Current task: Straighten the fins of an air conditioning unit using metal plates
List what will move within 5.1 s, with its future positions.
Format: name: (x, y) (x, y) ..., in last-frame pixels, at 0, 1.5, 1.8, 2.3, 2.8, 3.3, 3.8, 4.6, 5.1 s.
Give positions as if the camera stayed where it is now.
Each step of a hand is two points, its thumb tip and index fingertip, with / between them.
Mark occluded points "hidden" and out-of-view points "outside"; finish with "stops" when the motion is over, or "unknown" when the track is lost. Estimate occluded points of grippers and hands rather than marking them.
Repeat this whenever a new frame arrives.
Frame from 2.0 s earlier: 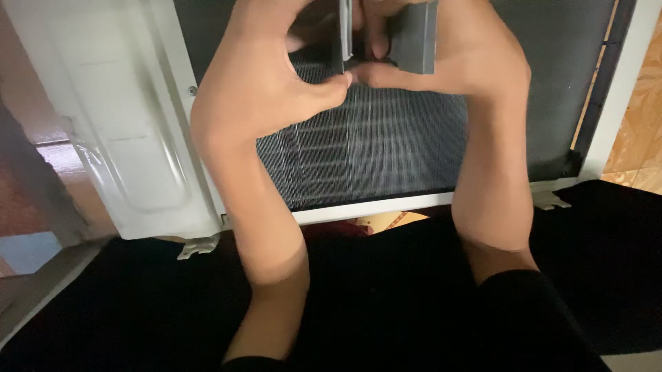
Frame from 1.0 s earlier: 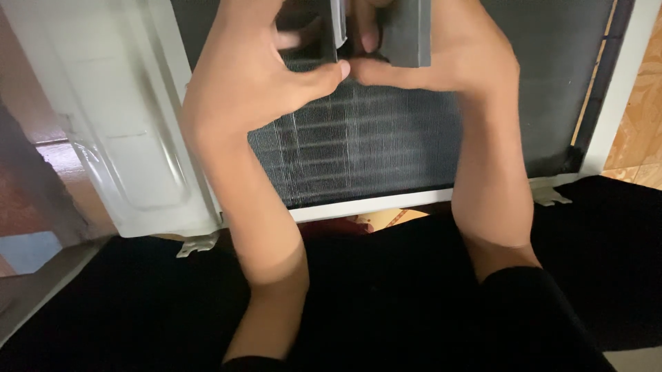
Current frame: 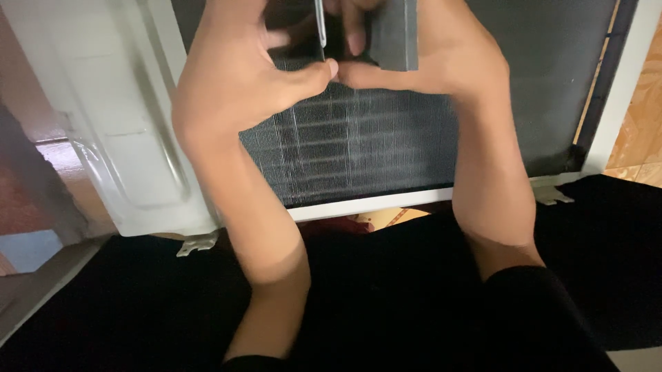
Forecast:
metal plate with white and blue label: (321, 25) (300, 19) (273, 14) (264, 12) (268, 12) (268, 11) (251, 13) (238, 13) (241, 16)
plain gray metal plate: (394, 36) (390, 34) (407, 31) (397, 31) (341, 34) (327, 39) (332, 37) (342, 50) (334, 42)
left hand: (334, 68)/outside (313, 55)/outside (285, 45)/outside (274, 42)/outside (287, 53)/outside (279, 49)/outside (265, 48)/outside (256, 43)/outside (260, 34)/outside
right hand: (342, 80)/(356, 48) (328, 82)/(347, 42) (326, 78)/(354, 45) (311, 86)/(343, 54) (297, 77)/(300, 22) (286, 83)/(289, 10) (285, 96)/(294, 21) (284, 105)/(292, 36) (275, 96)/(286, 33)

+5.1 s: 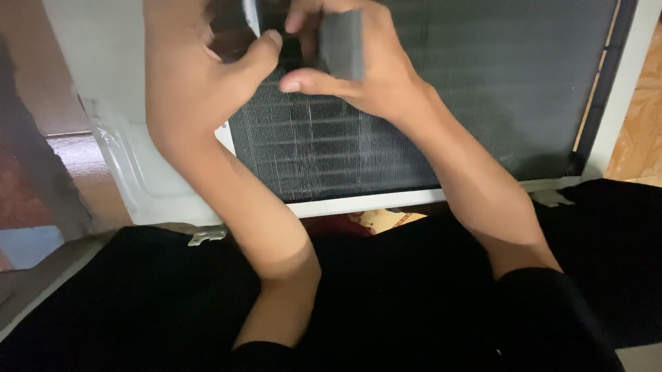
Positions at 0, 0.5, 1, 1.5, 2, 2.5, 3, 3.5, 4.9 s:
metal plate with white and blue label: (252, 18) (270, 23) (267, 26) (260, 31) (243, 33) (339, 221) (349, 201) (345, 196) (356, 205)
plain gray metal plate: (340, 44) (322, 42) (325, 38) (324, 45) (326, 55) (459, 195) (440, 202) (425, 201) (437, 203)
left hand: (269, 36)/outside (281, 36)/(265, 3) (288, 39)/outside (280, 42)/(270, 6) (262, 51)/(250, 17) (366, 191)/(364, 175) (364, 173)/(351, 146) (365, 173)/(363, 139) (371, 177)/(371, 152)
right hand: (282, 95)/(295, 34) (277, 89)/(288, 26) (280, 82)/(285, 28) (284, 85)/(281, 34) (291, 88)/(284, 57) (421, 175)/(448, 153) (402, 159)/(411, 145) (394, 156)/(398, 149) (405, 163)/(403, 151)

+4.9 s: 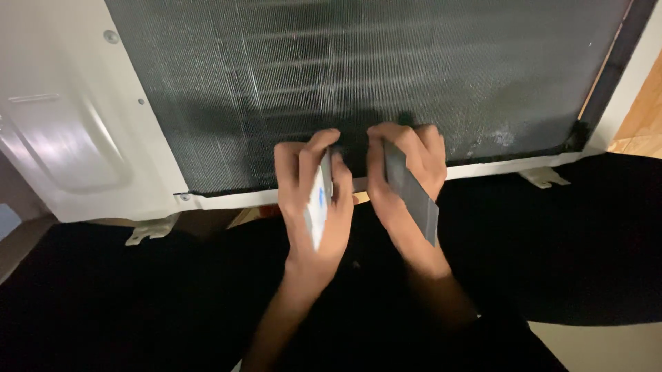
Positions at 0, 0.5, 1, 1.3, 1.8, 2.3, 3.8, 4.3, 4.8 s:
metal plate with white and blue label: (320, 196) (341, 218) (343, 206) (327, 194) (343, 196) (332, 221) (350, 234) (351, 195) (349, 196)
plain gray metal plate: (410, 190) (425, 201) (413, 195) (427, 207) (421, 195) (437, 206) (436, 201) (422, 187) (405, 178)
left hand: (337, 163)/(335, 136) (354, 157)/(361, 156) (345, 153)/(358, 139) (345, 140)/(352, 133) (347, 138)/(358, 131) (347, 145)/(361, 141) (374, 182)/(384, 169) (345, 159)/(357, 147) (342, 162)/(361, 147)
right hand: (377, 145)/(374, 132) (392, 140)/(386, 147) (383, 137)/(381, 143) (384, 139)/(388, 147) (394, 136)/(390, 143) (402, 137)/(398, 148) (382, 143)/(384, 145) (371, 136)/(377, 136) (365, 133)/(366, 132)

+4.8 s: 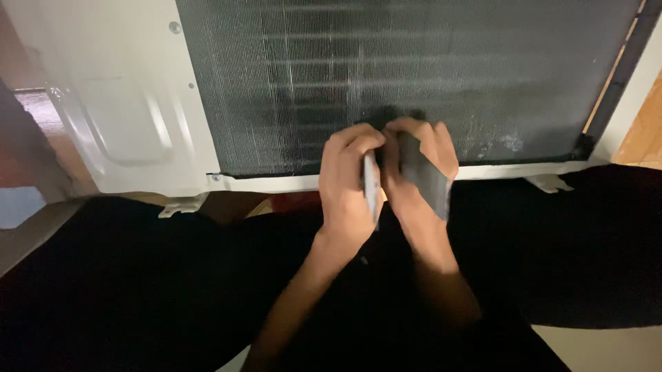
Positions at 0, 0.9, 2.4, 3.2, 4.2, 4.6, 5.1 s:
metal plate with white and blue label: (371, 186) (328, 187) (345, 176) (312, 172) (292, 186) (289, 168) (292, 165)
plain gray metal plate: (422, 175) (422, 196) (388, 172) (380, 177) (384, 184) (350, 166) (349, 166)
left hand: (367, 152)/(385, 139) (345, 149)/(359, 141) (341, 146)/(357, 131) (329, 142)/(335, 122) (315, 149)/(320, 128) (315, 134)/(321, 120) (315, 134)/(320, 118)
right hand: (385, 131)/(388, 128) (376, 138)/(382, 145) (347, 139)/(358, 135) (346, 126)/(350, 132) (346, 125)/(350, 135) (328, 118)/(329, 130) (315, 130)/(327, 125)

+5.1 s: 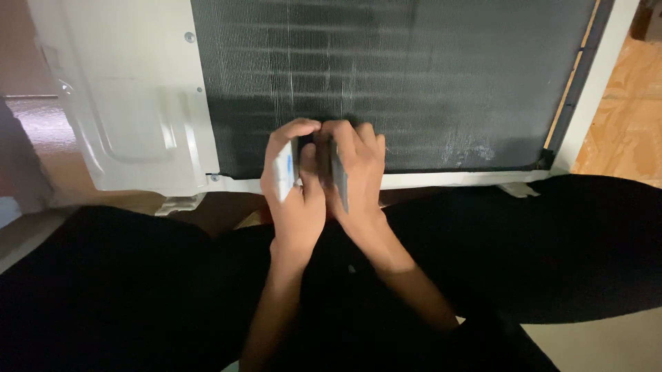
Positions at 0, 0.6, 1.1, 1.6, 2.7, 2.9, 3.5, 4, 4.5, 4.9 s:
metal plate with white and blue label: (287, 169) (283, 169) (271, 175) (287, 156) (299, 165) (312, 165) (329, 158) (335, 164) (338, 172) (337, 171)
plain gray metal plate: (338, 175) (331, 174) (342, 170) (331, 166) (366, 178) (365, 179) (359, 184) (365, 179) (386, 171) (382, 172)
left hand: (309, 143)/(314, 128) (305, 142)/(312, 130) (294, 146)/(299, 132) (296, 138)/(294, 115) (316, 157)/(310, 124) (325, 156)/(320, 122) (335, 171)/(333, 118) (347, 172)/(345, 123) (363, 180)/(354, 125) (359, 182)/(353, 122)
right hand: (307, 141)/(319, 136) (299, 136)/(310, 137) (296, 143)/(310, 134) (316, 174)/(310, 128) (337, 159)/(341, 138) (337, 157)/(336, 133) (331, 173)/(333, 134) (334, 162)/(344, 139) (355, 151)/(350, 140) (350, 153)/(348, 135)

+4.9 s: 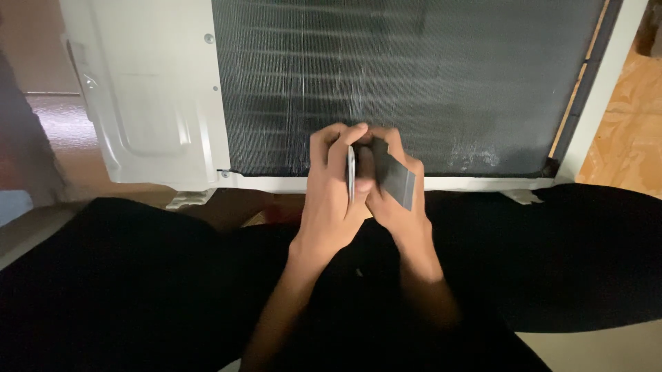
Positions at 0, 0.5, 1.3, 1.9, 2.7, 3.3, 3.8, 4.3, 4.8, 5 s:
metal plate with white and blue label: (351, 173) (371, 179) (380, 184) (375, 179) (377, 180) (371, 177) (378, 198) (391, 183) (386, 191) (385, 195)
plain gray metal plate: (394, 175) (399, 184) (415, 181) (409, 180) (420, 177) (419, 170) (474, 190) (438, 180) (438, 189) (441, 190)
left hand: (374, 183)/(366, 125) (397, 188)/(384, 129) (407, 196)/(396, 138) (393, 166)/(390, 130) (406, 181)/(394, 132) (386, 166)/(385, 129) (397, 207)/(398, 151) (398, 191)/(404, 132) (398, 201)/(403, 138) (391, 195)/(403, 140)
right hand: (362, 155)/(361, 137) (363, 162)/(376, 150) (380, 162)/(386, 150) (381, 162)/(375, 143) (391, 148)/(383, 140) (389, 146)/(384, 137) (424, 162)/(421, 152) (407, 161)/(407, 142) (410, 174)/(413, 147) (412, 170)/(414, 150)

